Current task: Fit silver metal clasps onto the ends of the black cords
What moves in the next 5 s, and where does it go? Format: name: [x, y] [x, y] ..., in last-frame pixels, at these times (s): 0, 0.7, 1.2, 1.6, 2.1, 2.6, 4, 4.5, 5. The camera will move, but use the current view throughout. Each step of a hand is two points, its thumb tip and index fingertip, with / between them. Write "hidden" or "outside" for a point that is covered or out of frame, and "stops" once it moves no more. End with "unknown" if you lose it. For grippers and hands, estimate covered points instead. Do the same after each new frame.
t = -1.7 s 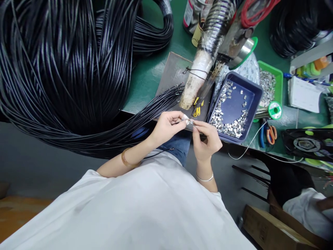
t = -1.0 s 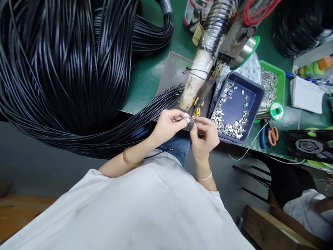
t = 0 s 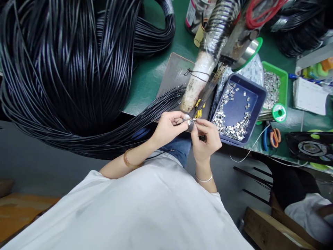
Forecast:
left hand: [191, 124]/[189, 124] [191, 124]/[189, 124] [192, 124]/[189, 124] [191, 125]/[187, 127] [190, 123]/[188, 125] [189, 129]/[187, 130] [186, 121]/[189, 123] stops

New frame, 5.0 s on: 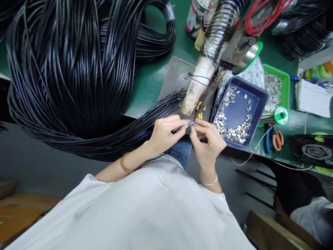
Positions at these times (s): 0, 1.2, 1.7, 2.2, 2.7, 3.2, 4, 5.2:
black cord: [178, 128] [175, 131] [177, 125] [178, 125] [177, 128] [168, 132] hidden hidden
black cord: hidden hidden hidden hidden hidden hidden [159, 92] [179, 130]
silver metal clasp: [193, 123] [193, 130] [195, 124] [195, 123] [195, 128] [178, 131] hidden hidden
thin solder wire: [253, 152] [248, 155] [250, 155] [251, 155] [254, 155] [254, 153] [261, 141] [256, 159]
left hand: [185, 125]/[190, 126] [190, 134]/[191, 131] [190, 127]/[192, 126] [191, 125]/[193, 123] [190, 131]/[191, 131] [178, 133]/[180, 130] [156, 101]/[154, 99] [196, 134]/[191, 133]
right hand: [193, 129]/[192, 128] [212, 134]/[215, 129] [195, 130]/[196, 132] [196, 130]/[196, 132] [200, 134]/[201, 136] [228, 122]/[228, 124] [228, 120]/[227, 121] [197, 132]/[195, 130]

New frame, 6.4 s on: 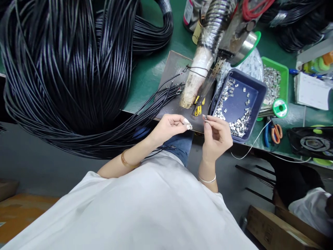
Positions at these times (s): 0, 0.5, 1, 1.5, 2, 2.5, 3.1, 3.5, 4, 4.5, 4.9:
black cord: [178, 124] [177, 120] [178, 118] [178, 115] [178, 117] [178, 117] [176, 126] [177, 120] [177, 119] [176, 127] [176, 129]
silver metal clasp: [204, 118] [194, 120] [193, 117] [193, 115] [193, 117] [193, 116] [194, 122] [194, 118] [192, 116] [195, 123] [191, 126]
thin solder wire: [251, 148] [251, 145] [251, 143] [250, 142] [250, 142] [250, 141] [249, 142] [247, 142] [248, 140] [248, 143] [245, 145]
left hand: [193, 129]/[189, 129] [194, 122]/[191, 123] [193, 120]/[191, 120] [192, 117]/[191, 119] [192, 120]/[191, 120] [192, 119]/[191, 119] [190, 125]/[189, 131] [189, 121]/[191, 123] [189, 119]/[191, 120] [189, 126]/[188, 130] [188, 130]/[193, 129]
right hand: [205, 126]/[204, 124] [197, 127]/[198, 127] [194, 124]/[194, 126] [194, 122]/[194, 121] [194, 123]/[194, 123] [193, 123]/[194, 123] [199, 122]/[198, 122] [197, 125]/[198, 124] [192, 123]/[193, 122] [200, 123]/[200, 124] [192, 127]/[193, 128]

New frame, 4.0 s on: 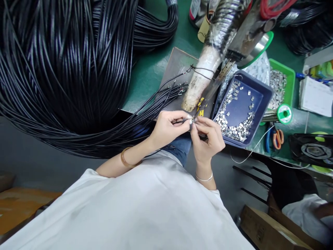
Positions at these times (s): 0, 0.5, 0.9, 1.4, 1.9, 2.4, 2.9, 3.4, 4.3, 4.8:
black cord: [178, 122] [177, 130] [177, 132] [177, 125] [179, 121] [178, 123] hidden hidden hidden hidden
black cord: hidden hidden hidden hidden hidden hidden hidden [165, 111] [179, 128] [179, 130]
silver metal clasp: [194, 119] [196, 127] [193, 130] [196, 122] [195, 120] [195, 122] hidden hidden hidden hidden
thin solder wire: [253, 150] [253, 153] [249, 154] [250, 153] [252, 151] [254, 150] [259, 143] [258, 143] [256, 157] [255, 156]
left hand: [191, 123]/[193, 124] [190, 130]/[189, 134] [190, 134]/[195, 133] [191, 126]/[193, 126] [193, 122]/[194, 123] [193, 125]/[194, 126] [173, 105]/[172, 98] [170, 119]/[170, 112] [197, 133]/[192, 131] [190, 131]/[190, 132]
right hand: [194, 127]/[195, 127] [202, 128]/[202, 129] [194, 131]/[194, 132] [198, 131]/[199, 130] [195, 126]/[196, 126] [199, 129]/[199, 130] [234, 117]/[236, 120] [228, 115]/[230, 117] [196, 129]/[194, 128] [197, 133]/[192, 130]

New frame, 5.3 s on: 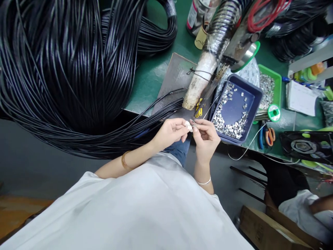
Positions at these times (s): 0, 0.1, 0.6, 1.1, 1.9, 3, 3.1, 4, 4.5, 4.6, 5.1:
black cord: [178, 127] [179, 126] [179, 121] [181, 119] [180, 117] [180, 123] [179, 123] [180, 119] [180, 120] [180, 120] [165, 127]
thin solder wire: [248, 147] [248, 147] [248, 146] [249, 145] [250, 145] [248, 144] [248, 144] [248, 143] [248, 141] [249, 142] [261, 127]
left hand: [196, 129]/[189, 132] [195, 128]/[189, 130] [194, 123]/[191, 124] [195, 121]/[193, 122] [193, 121]/[194, 120] [193, 127]/[190, 130] [193, 126]/[191, 129] [192, 120]/[195, 121] [191, 121]/[195, 123] [191, 121]/[195, 123] [174, 126]/[176, 122]
right hand: [194, 127]/[193, 126] [197, 127]/[196, 125] [201, 127]/[201, 126] [196, 126]/[196, 126] [196, 125]/[196, 125] [195, 129]/[195, 128] [195, 130]/[195, 129] [195, 124]/[196, 122] [193, 126]/[195, 126] [195, 125]/[196, 125] [234, 123]/[236, 122]

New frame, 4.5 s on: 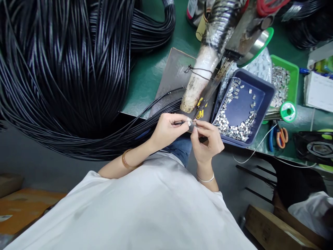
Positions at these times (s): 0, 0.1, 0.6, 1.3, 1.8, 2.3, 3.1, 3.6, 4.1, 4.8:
black cord: [178, 123] [178, 123] [163, 131] hidden hidden hidden hidden hidden hidden hidden
black cord: hidden hidden hidden [176, 149] [177, 132] [184, 138] [177, 135] [178, 125] [177, 123] [179, 120]
silver metal clasp: hidden hidden hidden [229, 129] [193, 129] [196, 131] [216, 128] [199, 127] [194, 125] [195, 120]
thin solder wire: [255, 150] [255, 150] [271, 132] [275, 135] [267, 162] [269, 164] [274, 168] [265, 160] [263, 156] [261, 154]
left hand: [190, 124]/[194, 126] [191, 124]/[194, 126] [172, 130]/[174, 126] [187, 153]/[184, 152] [196, 134]/[189, 136] [192, 137]/[190, 140] [187, 135]/[184, 137] [196, 130]/[189, 130] [194, 127]/[191, 128] [193, 122]/[192, 122]
right hand: [193, 129]/[194, 130] [194, 129]/[195, 130] [239, 126]/[241, 125] [228, 127]/[232, 132] [194, 132]/[193, 131] [196, 136]/[195, 135] [217, 135]/[218, 133] [201, 136]/[200, 136] [198, 134]/[196, 135] [197, 128]/[195, 128]

